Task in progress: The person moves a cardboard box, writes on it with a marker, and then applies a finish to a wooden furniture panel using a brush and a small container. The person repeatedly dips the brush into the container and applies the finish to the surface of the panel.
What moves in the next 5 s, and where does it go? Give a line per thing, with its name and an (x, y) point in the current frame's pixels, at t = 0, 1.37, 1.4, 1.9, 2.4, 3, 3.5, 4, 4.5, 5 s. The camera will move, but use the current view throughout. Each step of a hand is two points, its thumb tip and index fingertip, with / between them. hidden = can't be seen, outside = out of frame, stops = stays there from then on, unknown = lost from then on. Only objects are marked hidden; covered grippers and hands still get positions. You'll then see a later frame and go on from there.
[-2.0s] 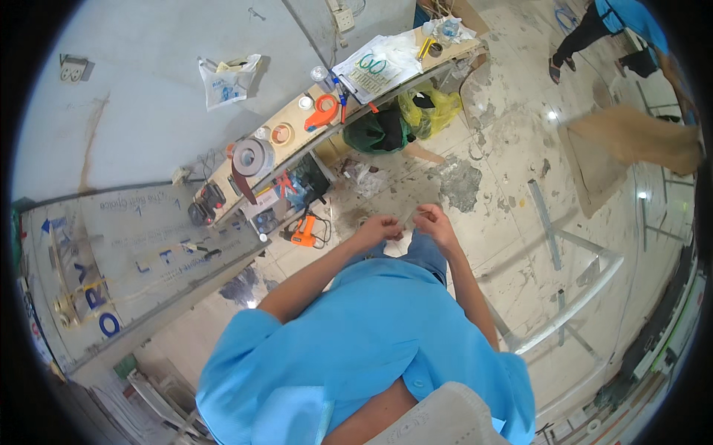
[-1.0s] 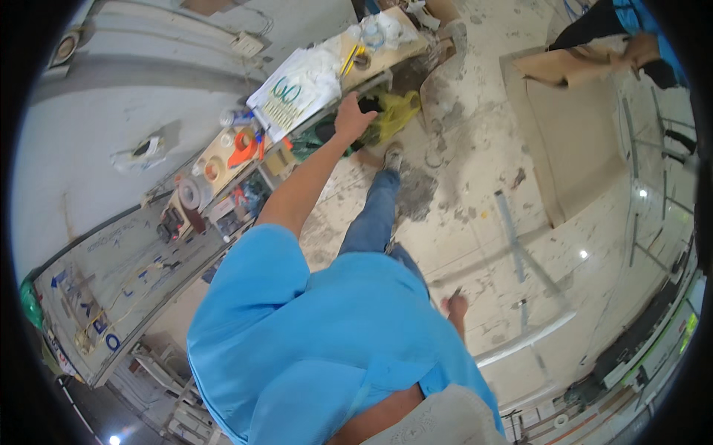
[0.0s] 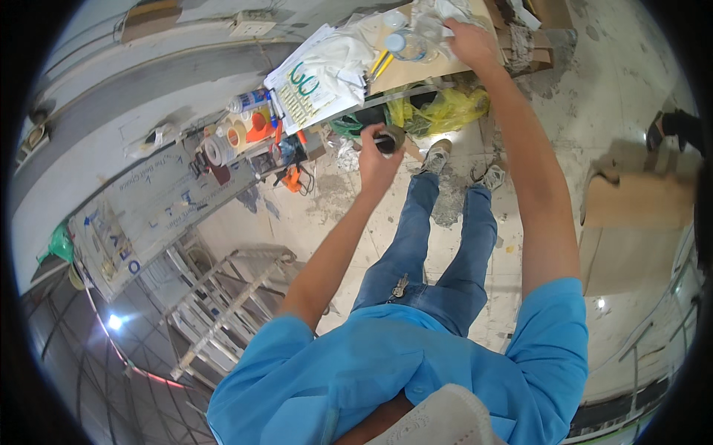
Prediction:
small glass jar of dark finish: (388, 140) (512, 359) (518, 362) (585, 406) (619, 413) hidden (613, 421) outside outside outside
crumpled white rag: (451, 16) (592, 309) (595, 308) (622, 347) (629, 376) (648, 343) (598, 391) (533, 430) (530, 426) (524, 416)
thin white applicator brush: hidden hidden hidden hidden (625, 378) hidden (619, 397) outside (533, 439) (527, 429)
flat metal blade: hidden hidden hidden hidden (632, 357) (640, 333) (588, 378) (525, 416) hidden hidden
left hand: (404, 147)/(380, 126) (507, 351)/(541, 340) (513, 352)/(547, 342) (577, 384)/(608, 377) (603, 385)/(631, 382) unknown
right hand: (449, 33)/(449, 20) (622, 265)/(613, 218) (624, 262)/(613, 217) (646, 301)/(639, 278) (639, 351)/(642, 337) (644, 325)/(645, 321) (597, 374)/(598, 367) (528, 418)/(532, 408) (523, 408)/(531, 405) (516, 398)/(521, 391)

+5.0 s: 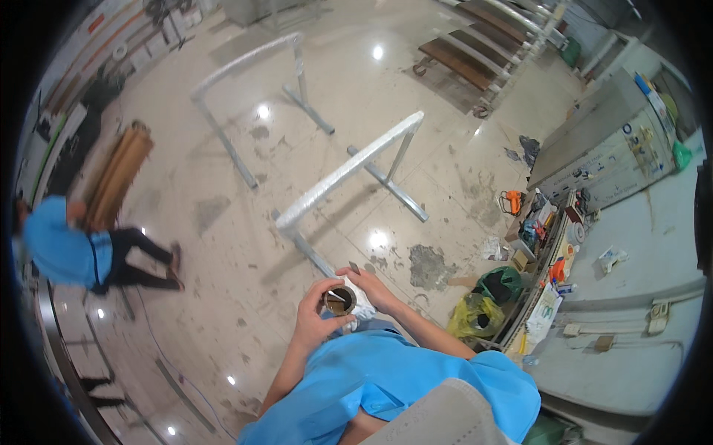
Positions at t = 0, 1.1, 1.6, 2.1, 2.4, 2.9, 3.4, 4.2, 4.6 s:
small glass jar of dark finish: (338, 301) (192, 340) (138, 313) (104, 278) (105, 294) (117, 323) (122, 372) (148, 439) outside
crumpled white rag: (361, 303) (235, 340) (173, 311) (120, 251) (133, 276) (136, 302) (127, 353) (148, 415) (175, 396)
thin white applicator brush: (335, 297) (191, 337) (137, 312) (103, 277) (104, 293) (116, 324) (122, 374) (150, 441) outside
flat metal blade: hidden (206, 309) (151, 294) (106, 242) (120, 288) (128, 319) (124, 367) outside outside
left hand: (353, 319)/(339, 282) (207, 349)/(185, 327) (146, 315)/(132, 304) (110, 278)/(100, 272) (110, 291)/(101, 289) (119, 318)/(114, 324) (126, 367)/(117, 372) (145, 430)/(146, 441) (158, 441)/outside
right hand: (349, 275)/(339, 273) (209, 317)/(207, 322) (156, 296)/(157, 301) (111, 242)/(112, 244) (122, 277)/(123, 283) (126, 309)/(129, 312) (120, 355)/(122, 358) (145, 422)/(153, 426) (177, 406)/(181, 398)

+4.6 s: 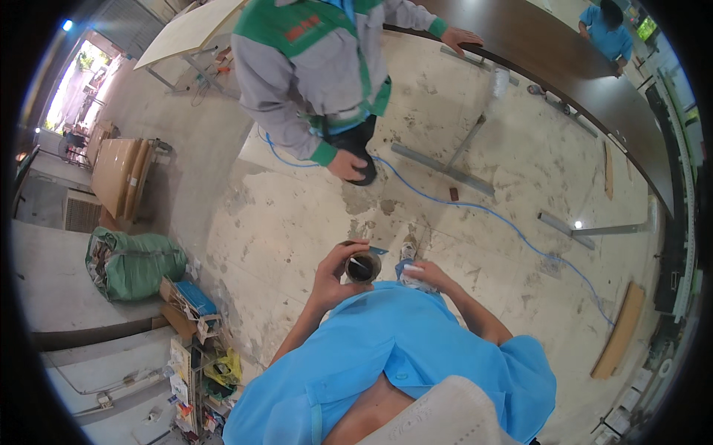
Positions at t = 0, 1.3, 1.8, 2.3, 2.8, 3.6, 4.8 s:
small glass jar of dark finish: (362, 267) (296, 196) (313, 137) (330, 117) (319, 99) (342, 52) (341, 54)
crumpled white rag: (414, 277) (341, 160) (370, 126) (339, 119) (323, 100) (346, 50) (388, 60)
thin white applicator brush: (359, 264) hidden hidden (332, 111) (317, 95) (341, 48) (390, 52)
flat metal blade: (375, 249) hidden hidden (340, 100) (326, 84) (344, 44) (342, 45)
left hand: (371, 288)/(367, 248) (297, 216)/(301, 181) (311, 151)/(327, 129) (316, 132)/(342, 112) (311, 112)/(330, 92) (337, 62)/(348, 43) (336, 62)/(348, 48)
right hand: (404, 270)/(408, 273) (296, 186)/(290, 182) (319, 128)/(318, 125) (331, 119)/(336, 111) (323, 102)/(323, 89) (347, 55)/(345, 43) (384, 57)/(388, 58)

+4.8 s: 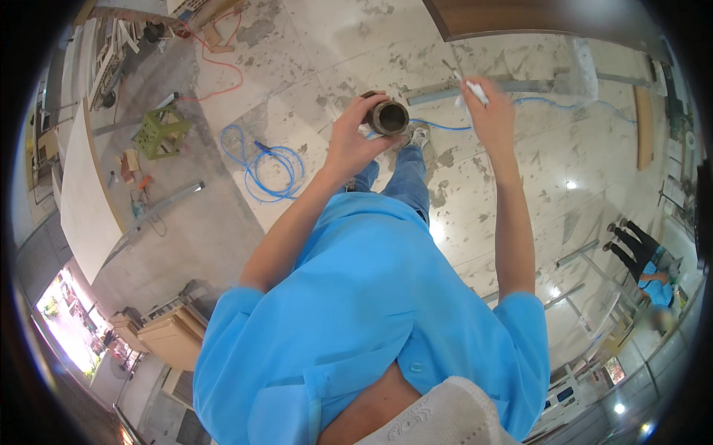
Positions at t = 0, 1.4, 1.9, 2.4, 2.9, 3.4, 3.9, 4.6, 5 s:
small glass jar of dark finish: (388, 118) (378, 143) (380, 143) (381, 144) (383, 147) (376, 145) (369, 154) (379, 140) (371, 145)
crumpled white rag: (474, 93) (468, 67) (470, 68) (471, 69) (469, 67) (465, 48) (445, 72) (439, 68) (467, 75)
thin white applicator brush: (460, 71) (454, 53) (456, 52) (456, 50) (454, 49) (391, 49) (407, 51) (428, 55) (456, 53)
flat metal blade: (368, 95) (360, 119) (361, 120) (364, 121) (365, 122) (357, 122) (350, 132) (361, 116) (352, 121)
left hand: (397, 139)/(389, 99) (383, 163)/(378, 123) (385, 163)/(380, 124) (386, 165)/(382, 126) (386, 166)/(384, 128) (382, 167)/(376, 125) (379, 174)/(370, 134) (385, 163)/(380, 120) (378, 167)/(371, 125)
right hand: (463, 89)/(464, 84) (460, 61)/(461, 56) (462, 63)/(464, 57) (463, 62)/(466, 57) (460, 62)/(462, 58) (422, 63)/(413, 52) (407, 78)/(406, 75) (430, 67)/(432, 59) (458, 68)/(461, 65)

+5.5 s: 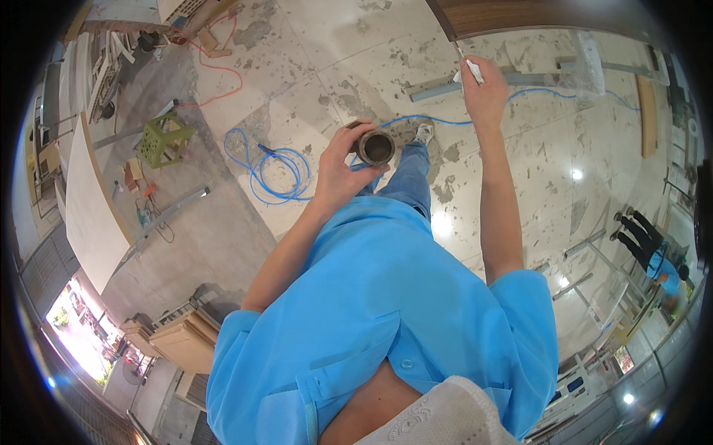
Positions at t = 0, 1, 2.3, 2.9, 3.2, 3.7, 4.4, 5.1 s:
small glass jar of dark finish: (375, 148) (355, 135) (387, 147) (399, 152) (404, 147) (423, 142) (461, 129) (496, 127)
crumpled white rag: (472, 72) hidden (461, 62) (478, 65) (489, 58) (487, 58) (510, 56) (530, 57)
thin white applicator brush: (459, 51) (373, 60) hidden (471, 43) (485, 38) (493, 38) (504, 38) (525, 36)
flat metal blade: (354, 125) hidden (369, 120) (381, 124) (387, 119) (405, 113) (443, 98) (479, 93)
left hand: (383, 169)/(374, 127) (371, 157)/(363, 115) (397, 171)/(390, 126) (407, 174)/(401, 130) (411, 169)/(408, 124) (426, 167)/(427, 119) (465, 155)/(465, 107) (502, 150)/(500, 102)
right hand: (462, 65)/(466, 61) (391, 65)/(390, 60) (454, 51)/(455, 46) (469, 56)/(472, 52) (478, 49)/(479, 45) (479, 48)/(482, 44) (499, 47)/(501, 44) (517, 46)/(519, 45)

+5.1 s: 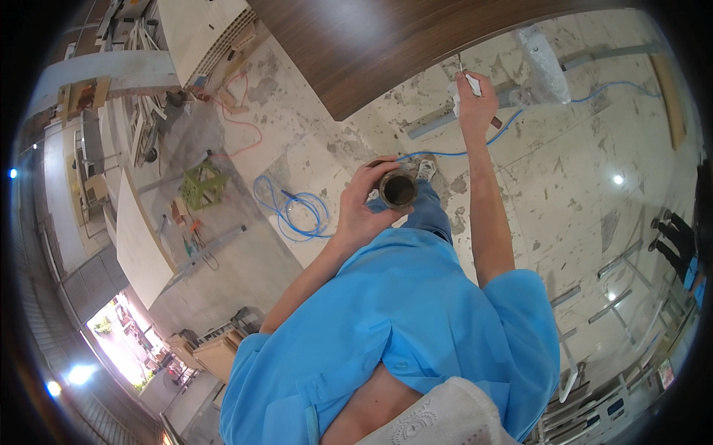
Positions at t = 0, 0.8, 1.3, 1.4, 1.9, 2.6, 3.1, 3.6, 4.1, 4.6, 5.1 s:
small glass jar of dark finish: (398, 190) (413, 192) (423, 187) (424, 186) (430, 184) (432, 186) (434, 182) (435, 185) (433, 188) (431, 198) (387, 170)
crumpled white rag: (471, 86) (463, 83) (453, 83) (476, 75) (482, 73) (497, 65) (479, 69) (513, 56) (525, 55) (518, 45) (455, 182)
thin white applicator brush: (460, 63) (455, 61) (462, 58) (464, 57) (471, 54) (487, 48) (496, 43) (504, 39) (516, 36) (505, 26) (412, 168)
flat metal blade: (375, 162) (390, 167) (400, 161) (401, 160) (407, 158) (409, 159) (411, 156) (413, 158) (409, 162) (405, 173) (360, 150)
left hand: (410, 210)/(398, 166) (422, 213)/(413, 168) (434, 207)/(423, 164) (434, 206)/(424, 162) (437, 206)/(429, 160) (443, 207)/(434, 162) (445, 205)/(436, 158) (440, 206)/(435, 161) (440, 209)/(434, 165) (441, 216)/(426, 173) (400, 189)/(380, 150)
right hand: (452, 79)/(457, 76) (443, 77)/(448, 74) (453, 72)/(455, 68) (460, 71)/(462, 67) (465, 68)/(467, 65) (477, 60)/(480, 58) (481, 58)/(483, 54) (496, 52)/(498, 49) (516, 46)/(519, 44) (502, 33)/(506, 32) (450, 180)/(436, 169)

